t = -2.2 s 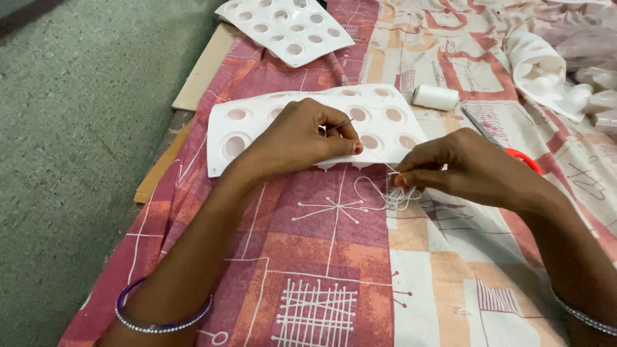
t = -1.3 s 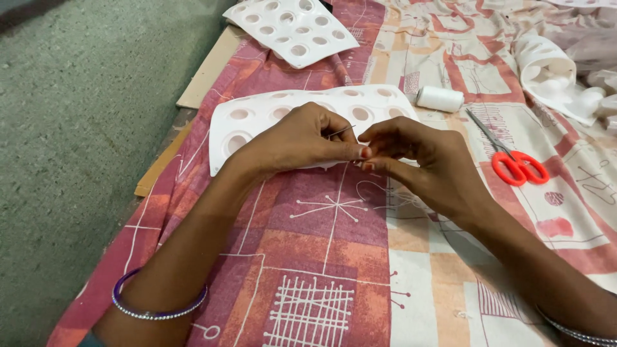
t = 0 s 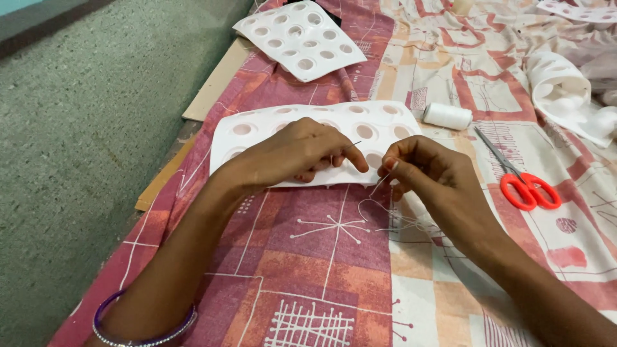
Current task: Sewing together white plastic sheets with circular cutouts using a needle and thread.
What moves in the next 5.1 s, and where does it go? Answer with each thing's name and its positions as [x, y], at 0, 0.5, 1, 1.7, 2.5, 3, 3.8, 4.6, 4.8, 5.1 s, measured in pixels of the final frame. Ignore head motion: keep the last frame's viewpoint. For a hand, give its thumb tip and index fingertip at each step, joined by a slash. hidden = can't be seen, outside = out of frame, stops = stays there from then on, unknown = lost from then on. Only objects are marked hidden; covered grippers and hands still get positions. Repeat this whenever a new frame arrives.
long metal needle: [349, 147] [362, 163] [368, 160] [370, 161] [373, 162] [374, 167] [405, 140] [439, 132] [405, 148] [408, 148]
short white thread piece: [376, 191] [387, 185] [384, 189] [383, 189] [383, 189] [381, 189] [412, 180] [485, 163] [430, 174] [429, 179]
left hand: [347, 146]/[359, 171] [358, 170]/[367, 163] [363, 164]/[368, 163] [365, 166]/[371, 163] [365, 168]/[370, 165] [363, 171]/[369, 167] [371, 141]/[371, 142] [349, 136]/[353, 130] [341, 127]/[342, 125] [340, 126]/[341, 123]
right hand: [393, 162]/[385, 166] [396, 161]/[385, 164] [398, 163]/[382, 163] [396, 164]/[384, 163] [396, 163]/[385, 162] [391, 168]/[383, 164] [426, 138]/[420, 135] [505, 114]/[517, 115] [461, 139]/[477, 139] [456, 142]/[471, 143]

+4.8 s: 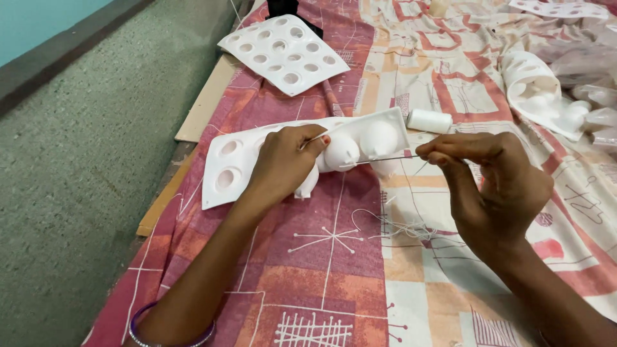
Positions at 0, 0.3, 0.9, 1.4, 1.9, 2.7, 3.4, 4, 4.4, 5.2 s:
white silicone mold sheet with round cavities: [308, 154] [307, 154] [305, 156] [306, 154] [307, 156] [311, 155] [308, 162] [310, 162] [315, 163] [318, 167]
long metal needle: [386, 160] [388, 161] [369, 176] [357, 181] hidden hidden [358, 154] [380, 169] [371, 175] [393, 178]
short white thread piece: [411, 183] [409, 189] [374, 204] [358, 202] hidden hidden hidden hidden hidden hidden
left hand: [326, 140]/[327, 137] [325, 139]/[326, 135] [324, 139]/[323, 134] [333, 130]/[334, 138] [335, 147]/[340, 144] [339, 152]/[340, 150] [357, 156]/[357, 149] [378, 174]/[374, 163] [373, 198]/[373, 162] [366, 189]/[366, 179]
right hand: [436, 149]/[451, 149] [432, 153]/[445, 155] [384, 185]/[402, 189] [365, 199]/[372, 192] [352, 212]/[364, 195] [372, 190]/[377, 153] [358, 214]/[373, 152] [374, 182]/[375, 168] [387, 174]/[383, 163] [408, 170]/[408, 165]

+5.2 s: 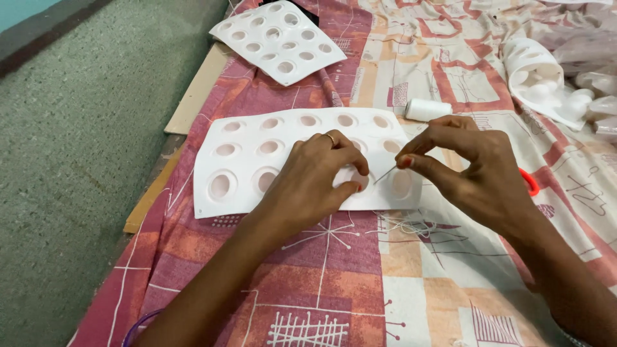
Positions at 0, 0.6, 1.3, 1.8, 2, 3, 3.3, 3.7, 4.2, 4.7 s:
long metal needle: [388, 173] [385, 187] [385, 179] [398, 156] [401, 144] [407, 140] [379, 150] [353, 153] [373, 169] hidden
short white thread piece: hidden hidden hidden [359, 174] [355, 159] hidden hidden hidden hidden hidden
left hand: [360, 184]/[360, 174] [349, 191]/[353, 198] [354, 180]/[359, 182] [359, 163]/[357, 156] [346, 138]/[345, 134] [376, 170]/[384, 143] [375, 153]/[377, 141] [338, 119]/[350, 128] [367, 166]/[369, 171] [359, 219]/[362, 210]
right hand: [404, 164]/[403, 159] [397, 180]/[396, 172] [403, 174]/[402, 166] [424, 146]/[422, 141] [433, 134]/[427, 128] [425, 142]/[418, 137] [402, 162]/[395, 160] [406, 216]/[403, 194] [405, 223]/[396, 214] [421, 206]/[410, 195]

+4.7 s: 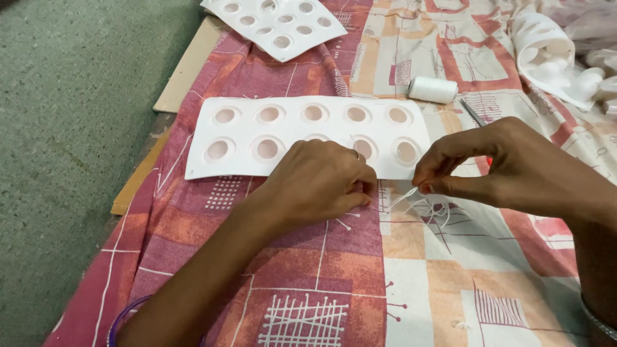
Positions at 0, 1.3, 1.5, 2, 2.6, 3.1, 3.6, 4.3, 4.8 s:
short white thread piece: hidden [372, 195] [383, 193] [377, 183] [404, 171] [405, 167] [401, 174] stops
loose bunch of white threads: [424, 200] [442, 194] stops
left hand: [362, 203]/[365, 193] [343, 195]/[345, 192] [350, 192]/[355, 189] [356, 178]/[360, 182] [357, 143]/[378, 144] [371, 154]/[370, 151] [372, 156]/[376, 152] stops
right hand: [428, 190]/[417, 178] [472, 162]/[464, 147] [465, 133]/[452, 123] [382, 190]/[381, 160] [401, 153]/[392, 153] [406, 149]/[395, 144] [401, 152]/[389, 153] stops

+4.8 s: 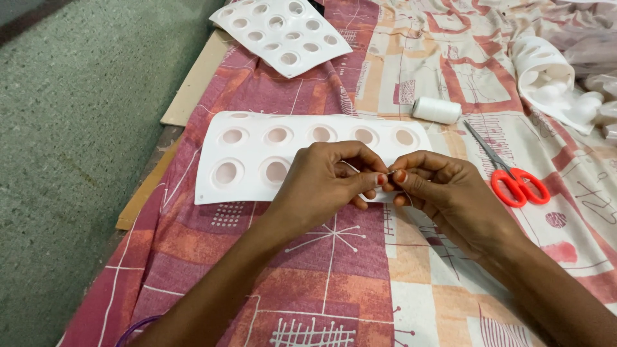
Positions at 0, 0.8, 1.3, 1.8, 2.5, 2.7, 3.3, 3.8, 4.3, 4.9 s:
white silicone mold sheet with round cavities: [317, 158] [317, 158] [317, 158] [317, 158] [317, 158] [317, 158] [317, 160] [312, 162] [302, 159] [296, 129]
long metal needle: [384, 174] hidden hidden [388, 179] [389, 178] [389, 177] [529, 74] [530, 83] [478, 108] [418, 137]
short white thread piece: [406, 196] [395, 195] [396, 193] [398, 191] [397, 188] [395, 177] [531, 124] [541, 125] [501, 145] [453, 168]
left hand: [381, 177]/[383, 174] [385, 185]/[382, 184] [384, 185]/[383, 184] [380, 184]/[381, 182] [381, 184]/[382, 183] [385, 184]/[381, 182] [374, 215]/[388, 162] [332, 168]/[333, 164] [357, 213]/[357, 143] [292, 102]/[311, 113]
right hand: [403, 176]/[393, 175] [400, 187]/[394, 176] [407, 178]/[397, 175] [413, 177]/[402, 162] [407, 172]/[400, 159] [397, 187]/[389, 171] [574, 91]/[573, 88] [576, 90]/[581, 92] [600, 92]/[596, 91] [476, 134]/[479, 131]

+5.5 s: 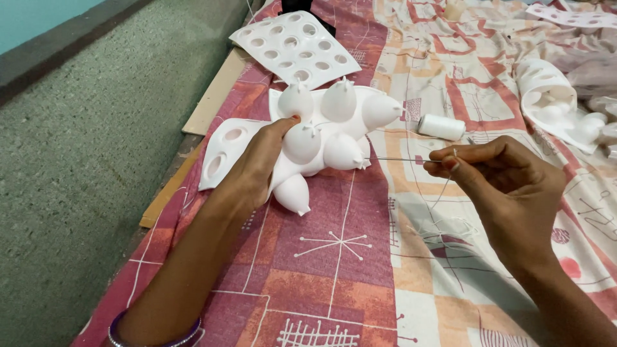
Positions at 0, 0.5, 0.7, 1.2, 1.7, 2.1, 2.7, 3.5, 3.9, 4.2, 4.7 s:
white silicone mold sheet with round cavities: [301, 143] [298, 142] [295, 141] [296, 140] [296, 141] [296, 142] [301, 142] [319, 179] [322, 178] [321, 179] [312, 185]
long metal needle: [403, 160] [401, 161] [392, 158] [389, 163] [378, 162] [372, 165] [372, 174] [348, 163] [359, 165] [342, 147] [316, 126]
short white thread piece: [443, 189] [440, 191] [432, 183] [413, 198] [400, 200] [388, 204] [392, 209] [375, 190] [365, 179] [357, 170] [338, 177]
left hand: [288, 115]/[306, 125] [290, 119]/[307, 128] [291, 117]/[309, 127] [295, 115]/[314, 128] [299, 114]/[318, 128] [303, 114]/[319, 128] [328, 123]/[335, 140] [347, 170]/[347, 153] [352, 170]/[354, 162] [330, 129]/[330, 127] [305, 100]/[314, 98]
right hand: [453, 161]/[452, 158] [451, 165]/[450, 162] [441, 166]/[443, 163] [431, 169]/[433, 163] [411, 172]/[411, 161] [398, 175]/[397, 169] [398, 191]/[390, 189] [395, 190]/[384, 191] [397, 193]/[389, 191] [419, 173]/[415, 151] [434, 157]/[440, 148]

